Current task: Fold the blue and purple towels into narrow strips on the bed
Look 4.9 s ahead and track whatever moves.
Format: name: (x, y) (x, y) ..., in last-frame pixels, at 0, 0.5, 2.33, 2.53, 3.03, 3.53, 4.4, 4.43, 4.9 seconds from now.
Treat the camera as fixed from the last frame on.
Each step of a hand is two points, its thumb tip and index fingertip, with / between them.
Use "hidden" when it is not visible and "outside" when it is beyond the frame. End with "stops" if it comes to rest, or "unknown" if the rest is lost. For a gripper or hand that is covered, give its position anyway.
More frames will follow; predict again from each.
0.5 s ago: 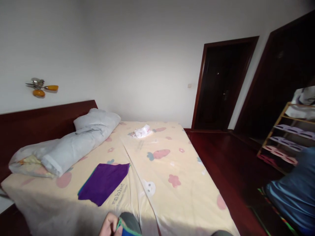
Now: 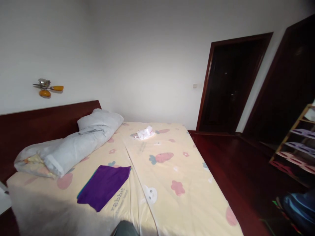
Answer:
blue towel with green trim: hidden (177, 159) (178, 183) (177, 181) (177, 181) (179, 186) (179, 182) stops

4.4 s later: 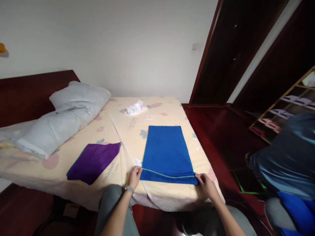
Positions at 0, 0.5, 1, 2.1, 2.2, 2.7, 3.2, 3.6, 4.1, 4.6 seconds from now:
left hand: (142, 169)/(141, 171) (143, 172)/(143, 172) (142, 180)/(141, 181) (141, 177)/(141, 181) (140, 177)/(140, 183) (140, 181)/(143, 177) (141, 173)/(143, 173) (143, 163)/(144, 163) (142, 169)/(142, 164) (142, 178)/(150, 169)
right hand: (196, 176)/(198, 178) (196, 184)/(197, 184) unknown

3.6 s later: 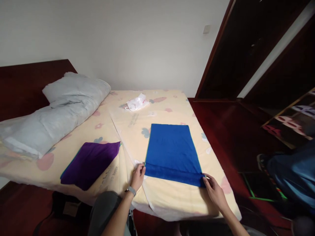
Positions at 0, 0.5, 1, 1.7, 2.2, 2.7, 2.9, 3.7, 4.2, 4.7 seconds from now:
left hand: (145, 168)/(145, 167) (144, 174)/(143, 168) (143, 186)/(153, 176) (148, 168)/(147, 168) (147, 167)/(146, 170) (146, 166)/(146, 166) (146, 167)/(146, 166) (147, 169)/(150, 166) (147, 165)/(148, 164) (147, 165)/(143, 170)
right hand: (205, 178)/(204, 175) (207, 185)/(206, 179) (205, 190)/(203, 183) (202, 168)/(201, 169) (206, 175)/(206, 176) (206, 172)/(207, 175) (206, 173)/(207, 174) (203, 175)/(201, 171) (203, 165)/(204, 168) (202, 169)/(202, 171)

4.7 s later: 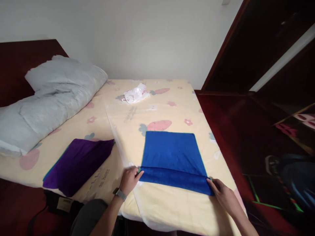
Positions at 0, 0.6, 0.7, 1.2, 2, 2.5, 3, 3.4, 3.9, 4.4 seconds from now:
blue towel with green trim: (173, 161) (173, 162) (172, 164) (173, 162) (173, 163) (173, 163) (172, 170) (172, 168) (172, 161) (172, 160)
left hand: (142, 170)/(137, 177) (139, 170)/(137, 173) (138, 172)/(136, 173) (137, 180)/(145, 173) (139, 165)/(140, 164) (142, 166)/(138, 172) (138, 173)/(139, 169) (136, 181)/(145, 174) (140, 163)/(140, 168) (143, 160)/(138, 167)
right hand: (209, 180)/(208, 181) (205, 180)/(211, 188) (205, 182)/(211, 188) (206, 193)/(202, 183) (208, 180)/(207, 182) (205, 177)/(205, 179) (206, 185)/(208, 183) (206, 197)/(201, 184) (205, 173)/(205, 173) (203, 168)/(204, 170)

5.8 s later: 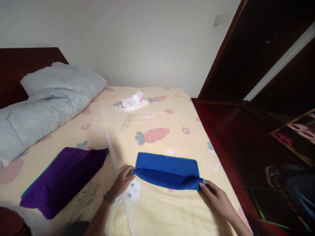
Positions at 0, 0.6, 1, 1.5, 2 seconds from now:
blue towel with green trim: (167, 171) (167, 164) (168, 161) (168, 155) (174, 184)
left hand: (134, 175)/(136, 172) (137, 165)/(138, 158) (139, 156)/(139, 157) (145, 151)/(141, 153) (140, 171)/(137, 164)
right hand: (201, 185)/(199, 182) (196, 176)/(193, 166) (196, 166)/(193, 163) (194, 160)/(195, 162) (207, 192)/(207, 190)

